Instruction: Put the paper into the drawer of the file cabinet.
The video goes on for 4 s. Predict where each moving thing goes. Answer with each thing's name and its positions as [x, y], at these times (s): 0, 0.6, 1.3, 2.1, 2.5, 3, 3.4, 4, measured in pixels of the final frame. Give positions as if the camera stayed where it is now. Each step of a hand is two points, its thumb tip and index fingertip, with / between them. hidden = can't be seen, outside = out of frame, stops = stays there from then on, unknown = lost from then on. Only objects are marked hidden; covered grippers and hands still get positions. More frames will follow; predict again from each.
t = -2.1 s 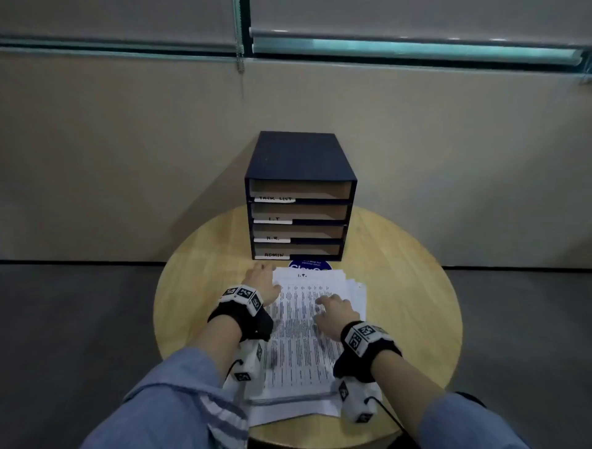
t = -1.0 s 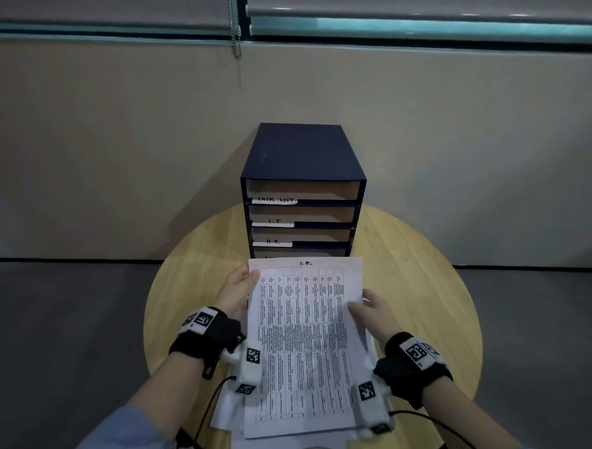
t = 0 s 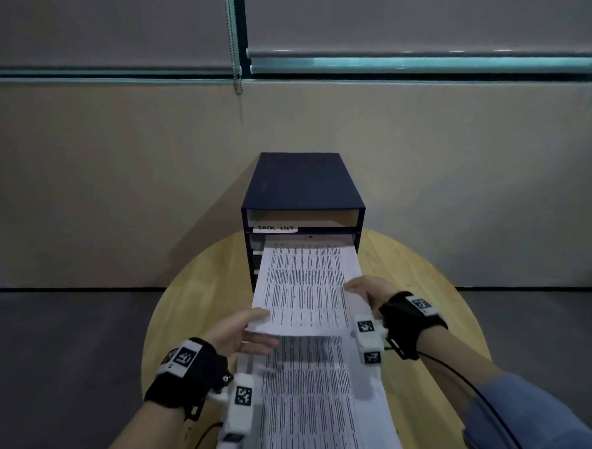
printed sheet marked I.T.: [307, 283] [305, 243] hidden hidden hidden hidden hidden hidden
printed sheet marked Task List: [313, 389] [313, 389] [313, 385] [310, 365] [307, 356] [307, 264] [305, 235] hidden
left hand: [273, 311]/[278, 313] [275, 247]/[273, 244] [269, 327]/[275, 306] [261, 287]/[265, 277] [264, 277]/[267, 267] [277, 294]/[286, 296] [277, 246]/[279, 246] [274, 299]/[275, 293]
right hand: [343, 289]/[345, 294] [336, 250]/[334, 246] [355, 359]/[353, 340] [358, 328]/[357, 327] [356, 355]/[343, 340] [354, 257]/[353, 256] [347, 246]/[346, 249] [342, 298]/[339, 304]

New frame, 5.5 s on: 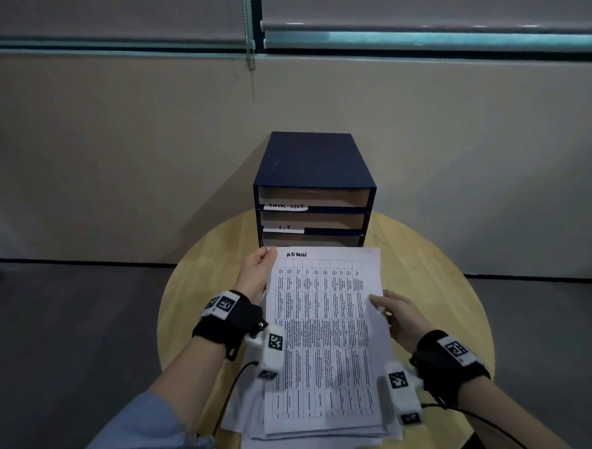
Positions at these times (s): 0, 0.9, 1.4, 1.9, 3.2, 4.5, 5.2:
printed sheet marked Admin: [326, 333] [315, 288] [310, 259] hidden hidden hidden hidden
printed sheet marked Task List: hidden [315, 363] [315, 363] [315, 363] [313, 353] [315, 221] hidden
left hand: [276, 250]/[284, 259] [280, 301]/[287, 300] [281, 265]/[283, 263] [284, 269]/[284, 268] [275, 274]/[282, 274] [280, 215]/[280, 214] [285, 259]/[286, 258]
right hand: [368, 299]/[369, 300] [358, 290]/[365, 295] [346, 273]/[346, 272] [359, 279]/[352, 279] [358, 312]/[361, 319] [354, 231]/[349, 230] [344, 270]/[340, 273]

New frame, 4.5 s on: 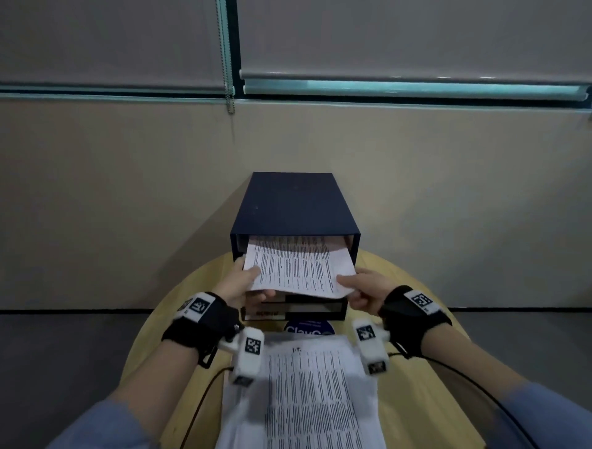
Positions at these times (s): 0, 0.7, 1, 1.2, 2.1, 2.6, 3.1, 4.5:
printed sheet marked I.T.: [307, 403] [307, 403] [307, 403] [304, 431] outside [303, 431] [295, 363] hidden
printed sheet marked H.R.: hidden hidden hidden hidden hidden hidden outside [303, 445]
left hand: [260, 265]/[261, 263] [267, 312]/[268, 311] [260, 365]/[262, 338] [258, 359]/[264, 340] [253, 379]/[250, 371] [249, 328]/[254, 331] [253, 324]/[255, 324] [264, 390]/[259, 359]
right hand: [339, 280]/[334, 278] [331, 322]/[326, 325] [346, 382]/[342, 369] [346, 388]/[344, 372] [345, 395]/[345, 375] [349, 369]/[347, 374] [351, 370]/[338, 354] [340, 382]/[333, 368]

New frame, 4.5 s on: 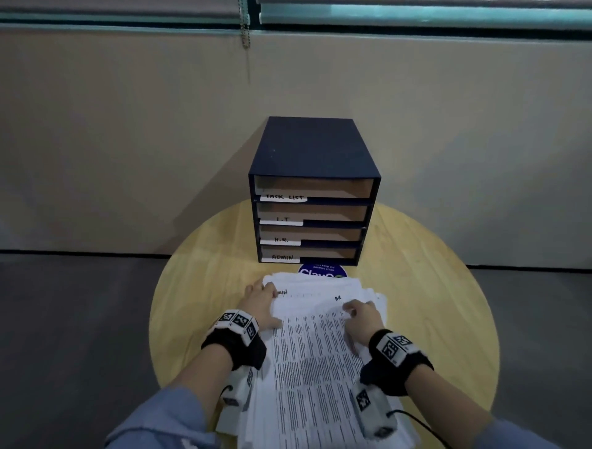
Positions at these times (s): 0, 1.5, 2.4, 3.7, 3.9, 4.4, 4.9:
printed sheet marked H.R.: [316, 368] [311, 300] hidden hidden hidden hidden hidden
printed sheet marked Admin: hidden [318, 399] [318, 399] [316, 349] [316, 353] [313, 301] [306, 272]
left hand: [281, 323]/[276, 297] [280, 284]/[281, 290] [274, 238]/[270, 228] [269, 271]/[269, 269] [266, 277]/[266, 272] [274, 297]/[281, 299] [272, 287]/[275, 277]
right hand: [352, 320]/[345, 309] [361, 316]/[355, 307] [335, 245]/[332, 240] [359, 326]/[368, 324] [360, 328]/[366, 327] [356, 308]/[357, 307] [343, 290]/[344, 283]

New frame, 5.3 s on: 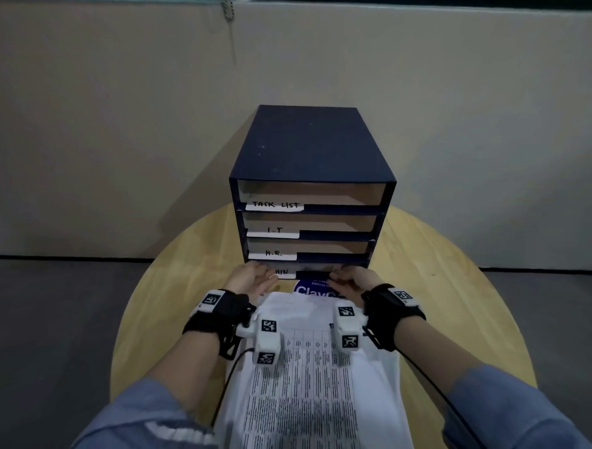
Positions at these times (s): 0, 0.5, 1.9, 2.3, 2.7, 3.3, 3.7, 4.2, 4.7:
printed sheet marked Task List: [310, 389] [309, 405] [313, 366] [317, 249] [312, 214] hidden hidden hidden hidden
printed sheet marked IT: hidden hidden [317, 399] [317, 399] [317, 399] [317, 399] [312, 417] [311, 427] [319, 431]
left hand: [266, 272]/[264, 266] [278, 347]/[273, 309] [248, 267]/[241, 256] [272, 299]/[286, 293] [263, 235]/[272, 231] [269, 274]/[270, 272] [272, 352]/[267, 316] [270, 359]/[260, 319] [259, 328]/[261, 316]
right hand: [337, 276]/[337, 271] [373, 341]/[363, 334] [387, 370]/[379, 357] [375, 251]/[371, 241] [368, 232]/[372, 236] [351, 277]/[343, 277] [362, 359]/[355, 346] [361, 372]/[352, 361] [369, 358]/[366, 340]

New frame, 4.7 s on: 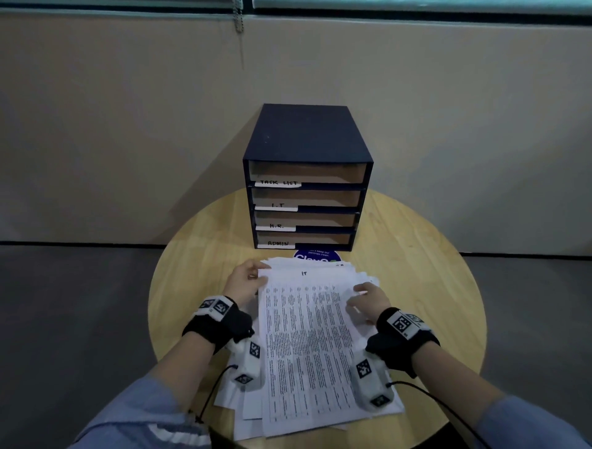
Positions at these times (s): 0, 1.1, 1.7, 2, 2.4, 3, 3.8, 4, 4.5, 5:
printed sheet marked IT: [312, 344] [309, 240] [302, 194] hidden hidden hidden hidden hidden hidden hidden
printed sheet marked H.R.: hidden [309, 333] [309, 333] [309, 333] [309, 333] [307, 339] [301, 341] [308, 336] [306, 319] [308, 290]
left hand: [265, 278]/[267, 269] [273, 256]/[278, 252] [272, 209]/[268, 200] [268, 228]/[272, 225] [278, 298]/[275, 263] [270, 274]/[271, 273] [269, 270]/[270, 271] [268, 265]/[264, 251] [263, 254]/[268, 257] [264, 292]/[273, 288]
right hand: [352, 302]/[351, 292] [350, 253]/[349, 251] [331, 203]/[328, 202] [332, 233]/[328, 233] [350, 312]/[353, 298] [356, 307]/[357, 295] [340, 294]/[344, 290] [351, 291]/[354, 282] [351, 268]/[357, 258] [349, 300]/[350, 287]

